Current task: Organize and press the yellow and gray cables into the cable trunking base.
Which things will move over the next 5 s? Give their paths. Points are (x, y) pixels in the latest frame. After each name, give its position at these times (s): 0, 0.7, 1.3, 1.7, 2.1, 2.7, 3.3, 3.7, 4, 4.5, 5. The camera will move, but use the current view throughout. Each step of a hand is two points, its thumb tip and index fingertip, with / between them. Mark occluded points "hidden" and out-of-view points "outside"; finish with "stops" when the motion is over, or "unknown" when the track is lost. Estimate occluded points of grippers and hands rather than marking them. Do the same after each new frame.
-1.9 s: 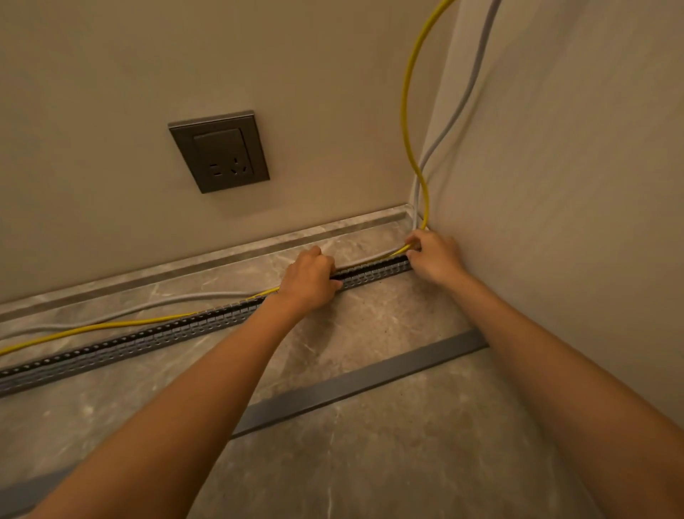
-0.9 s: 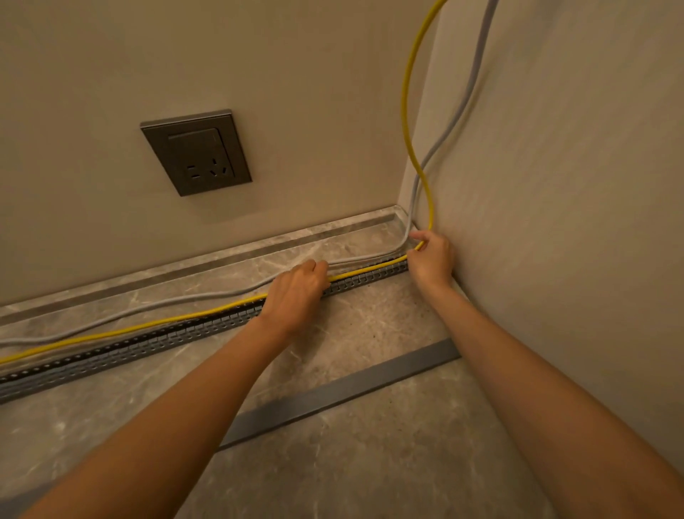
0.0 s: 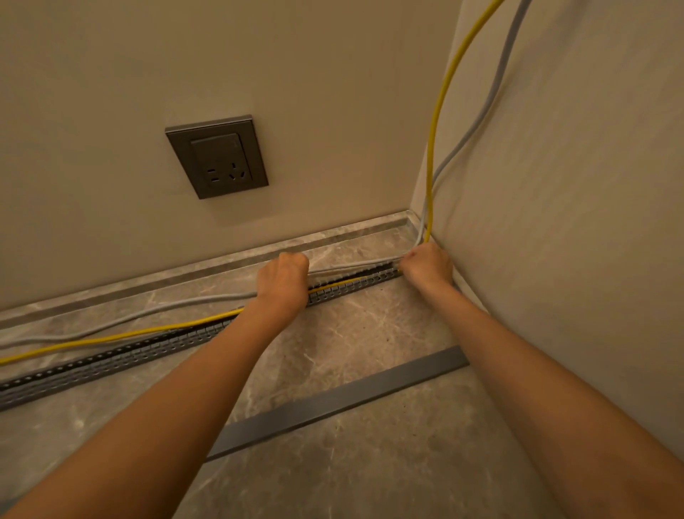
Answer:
yellow cable: (337, 285) (346, 283) (348, 285) (234, 322) (208, 324) (231, 321) (121, 357) (99, 358) (84, 363) (77, 363) (76, 366)
gray cable: (353, 265) (362, 260) (361, 280) (358, 284) (334, 299) (195, 330) (188, 339) (179, 349) (186, 351) (206, 348) (201, 348)
left hand: (291, 280)/(294, 274) (330, 274)/(321, 276) (303, 324)/(304, 307) (309, 298)/(313, 288) (288, 298)/(296, 280) (210, 319)/(196, 315) (198, 326)/(209, 314) (189, 329)/(197, 323) (202, 350)/(210, 328) (209, 329)/(217, 317) (293, 303)/(294, 294)
right hand: (410, 256)/(413, 257) (395, 249)/(395, 252) (402, 268)/(398, 274) (403, 269)/(401, 278) (397, 254)/(385, 258) (259, 303)/(255, 306) (257, 299)/(271, 299) (258, 302)/(267, 306) (260, 298)/(271, 306) (265, 299)/(272, 306) (339, 307)/(330, 287)

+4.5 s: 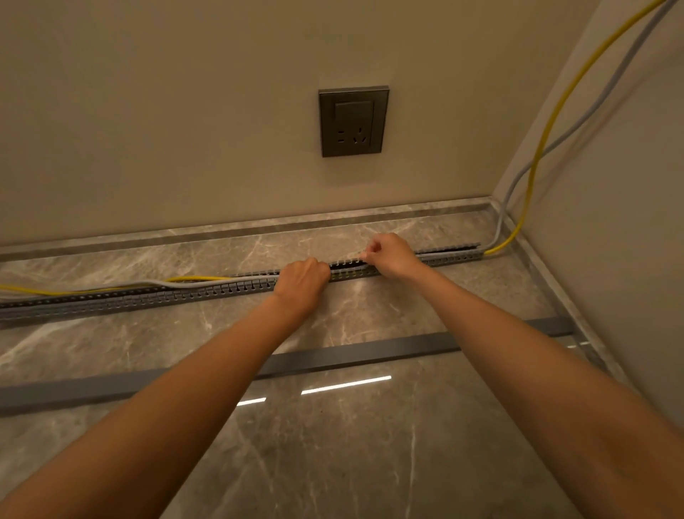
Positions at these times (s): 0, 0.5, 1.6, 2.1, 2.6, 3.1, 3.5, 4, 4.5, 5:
yellow cable: (214, 278) (216, 278) (224, 278) (184, 281) (170, 280) (172, 283) (147, 282) (147, 284) (74, 292) (151, 288)
gray cable: (347, 269) (320, 273) (307, 273) (273, 275) (247, 279) (245, 281) (258, 280) (175, 284) (186, 283) (161, 286)
left hand: (315, 269)/(318, 263) (386, 260)/(384, 254) (377, 254)/(371, 253) (243, 278)/(243, 273) (217, 281)/(229, 268) (212, 278)/(221, 272) (219, 283)/(231, 274) (225, 283)/(234, 280) (161, 282)/(164, 262) (142, 287)/(133, 281)
right hand: (360, 254)/(364, 261) (424, 271)/(414, 254) (454, 247)/(450, 241) (293, 275)/(286, 258) (264, 280)/(267, 274) (267, 305)/(263, 274) (285, 293)/(282, 274) (294, 298)/(301, 275) (214, 286)/(212, 269) (171, 291)/(177, 282)

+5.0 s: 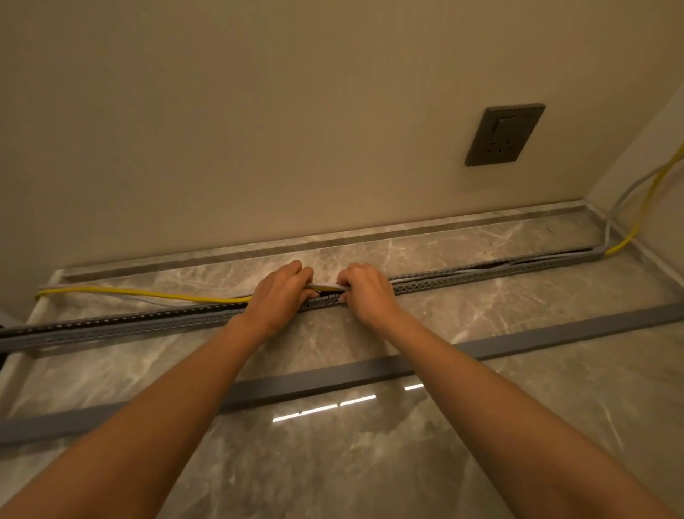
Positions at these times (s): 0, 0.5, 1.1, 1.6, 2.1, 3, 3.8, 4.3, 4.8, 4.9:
yellow cable: (321, 289) (324, 292) (254, 305) (247, 304) (250, 304) (247, 303) (217, 301) (216, 311) (120, 313) (121, 314)
gray cable: (329, 287) (330, 287) (338, 293) (272, 302) (301, 299) (349, 294) (242, 300) (209, 303) (212, 305) (118, 304)
left hand: (314, 289)/(303, 284) (301, 289)/(313, 272) (318, 296)/(321, 280) (328, 290)/(327, 287) (363, 281)/(365, 276) (309, 293)/(307, 291) (199, 300)/(180, 292) (178, 339)/(169, 331) (175, 336)/(177, 324) (187, 327)/(193, 307)
right hand: (342, 291)/(340, 284) (339, 295)/(345, 278) (349, 290)/(354, 288) (363, 302)/(355, 285) (454, 287)/(443, 272) (387, 289)/(381, 285) (241, 307)/(240, 297) (242, 301)/(243, 295) (242, 311)/(239, 299) (245, 310)/(240, 301)

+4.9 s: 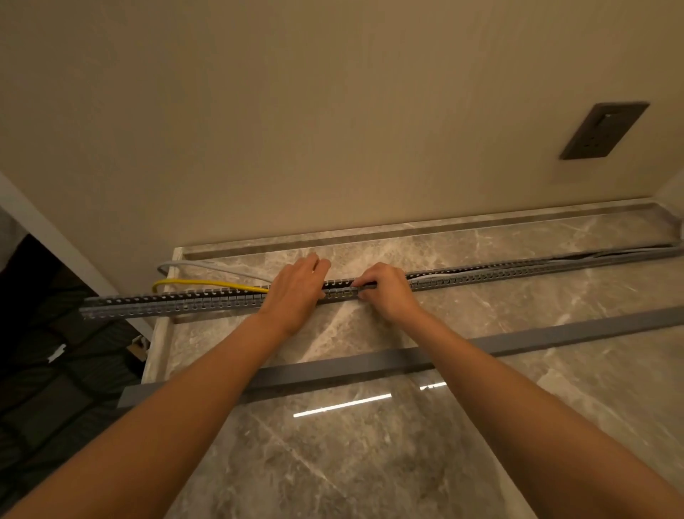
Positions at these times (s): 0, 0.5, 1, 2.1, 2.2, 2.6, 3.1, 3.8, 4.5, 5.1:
yellow cable: (251, 288) (259, 286) (264, 287) (202, 282) (194, 282) (176, 288) (154, 284) (154, 297) outside outside
gray cable: (256, 277) (374, 282) (400, 280) (203, 265) (198, 265) (182, 263) (182, 263) (182, 263) (199, 263) (174, 276)
left hand: (311, 303)/(316, 284) (347, 283)/(351, 276) (361, 287)/(367, 280) (194, 270)/(191, 285) (176, 266)/(179, 272) (158, 269)/(154, 305) (115, 260)/(93, 286) (121, 283)/(110, 293) (180, 278)/(181, 247) (152, 280)/(140, 279)
right hand: (363, 288)/(354, 280) (392, 280)/(385, 272) (429, 284)/(421, 276) (207, 293)/(215, 272) (206, 291)/(218, 277) (170, 294)/(197, 283) (183, 289)/(198, 295) (204, 292)/(192, 283) (202, 296)/(216, 252) (210, 289)/(215, 280)

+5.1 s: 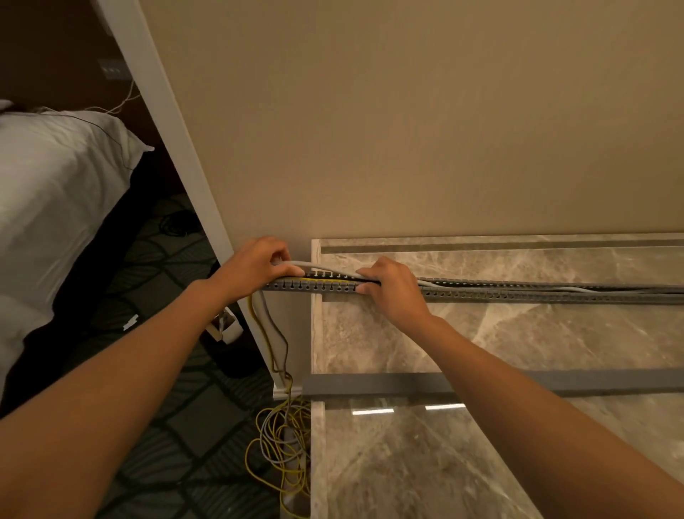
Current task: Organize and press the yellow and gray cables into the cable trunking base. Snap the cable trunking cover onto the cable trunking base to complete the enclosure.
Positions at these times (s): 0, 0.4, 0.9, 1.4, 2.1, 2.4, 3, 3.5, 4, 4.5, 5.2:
yellow cable: (326, 281) (326, 281) (326, 281) (326, 281) (326, 281) (326, 281) (326, 281) (326, 281) (326, 281) outside outside
gray cable: (326, 269) (323, 270) (364, 275) (388, 282) outside stops
gray slotted trunking base: (486, 293) (486, 293) (486, 293) (486, 293) (486, 293) (486, 293) (486, 293) (486, 293) (486, 293) (596, 292) outside
long gray trunking cover: (540, 382) (540, 382) (540, 382) (540, 382) (540, 382) (540, 362) (627, 335) (577, 320) (630, 315) (633, 306) (630, 303)
left hand: (302, 270)/(290, 268) (282, 266)/(274, 264) (325, 303)/(324, 290) (371, 283)/(372, 275) (606, 325)/(579, 313) outside (682, 358)/(655, 333) outside outside outside outside
right hand: (358, 284)/(356, 276) (360, 284)/(359, 267) (395, 286)/(390, 265) (426, 297)/(415, 277) (653, 338)/(626, 315) outside outside outside outside outside outside

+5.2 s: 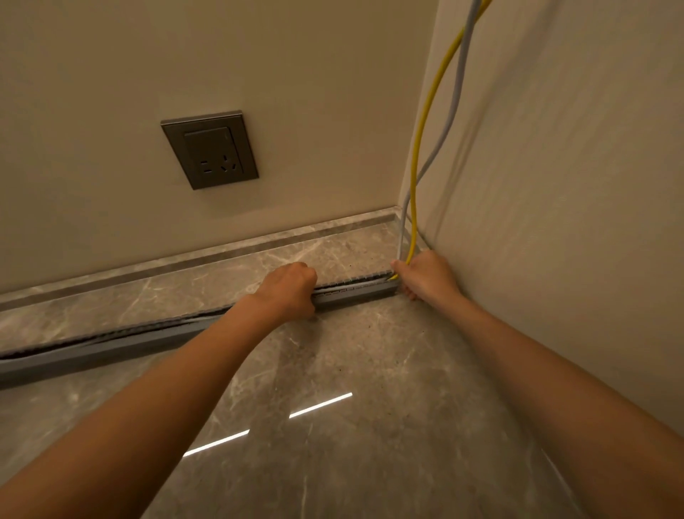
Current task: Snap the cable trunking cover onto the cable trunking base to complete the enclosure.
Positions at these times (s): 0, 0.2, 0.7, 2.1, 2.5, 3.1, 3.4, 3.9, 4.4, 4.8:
gray slotted trunking base: (203, 317) (200, 317) (203, 315) (219, 316) (222, 316) (204, 317) (190, 319) (184, 317) (172, 324) (152, 329)
long gray trunking cover: (192, 333) (190, 332) (192, 329) (213, 330) (215, 329) (193, 332) (181, 335) (177, 333) (173, 337) (149, 343)
left hand: (308, 299)/(305, 284) (316, 299)/(304, 285) (326, 298)/(315, 278) (352, 293)/(348, 276) (355, 291)/(349, 284) (322, 312)/(317, 293) (304, 314)/(300, 294) (309, 306)/(301, 291) (279, 313)/(273, 301) (257, 322)/(252, 305)
right hand: (390, 259)/(399, 283) (370, 266)/(384, 272) (380, 284)/(378, 270) (377, 294)/(376, 281) (378, 296)/(377, 282) (371, 297)/(377, 281) (321, 311)/(325, 291) (331, 305)/(333, 287) (298, 314)/(298, 297) (283, 315)/(286, 299)

